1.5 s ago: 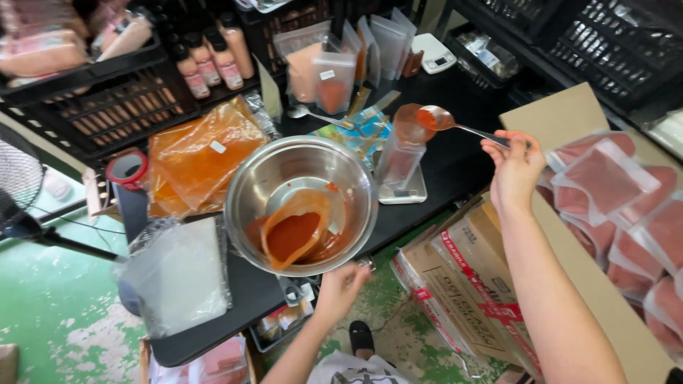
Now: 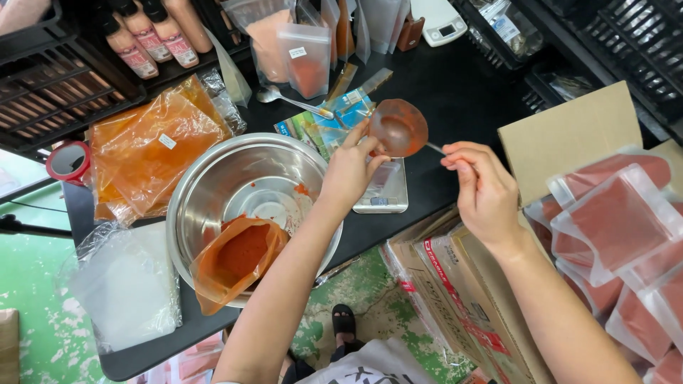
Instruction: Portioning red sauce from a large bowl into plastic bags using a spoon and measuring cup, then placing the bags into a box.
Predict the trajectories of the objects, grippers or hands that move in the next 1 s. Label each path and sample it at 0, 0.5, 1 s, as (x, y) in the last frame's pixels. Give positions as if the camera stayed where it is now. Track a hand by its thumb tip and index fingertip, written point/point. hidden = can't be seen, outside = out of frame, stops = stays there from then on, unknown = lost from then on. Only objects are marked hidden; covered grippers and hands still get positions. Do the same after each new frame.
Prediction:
metal spoon: (431, 146) (496, 115) (254, 272)
translucent sauce-stained funnel cup: (398, 128) (377, 115) (194, 186)
left hand: (388, 159)/(380, 154) (370, 150)/(361, 147) (196, 204)/(188, 200)
right hand: (464, 155)/(448, 160) (618, 162)/(609, 158) (331, 260)/(318, 269)

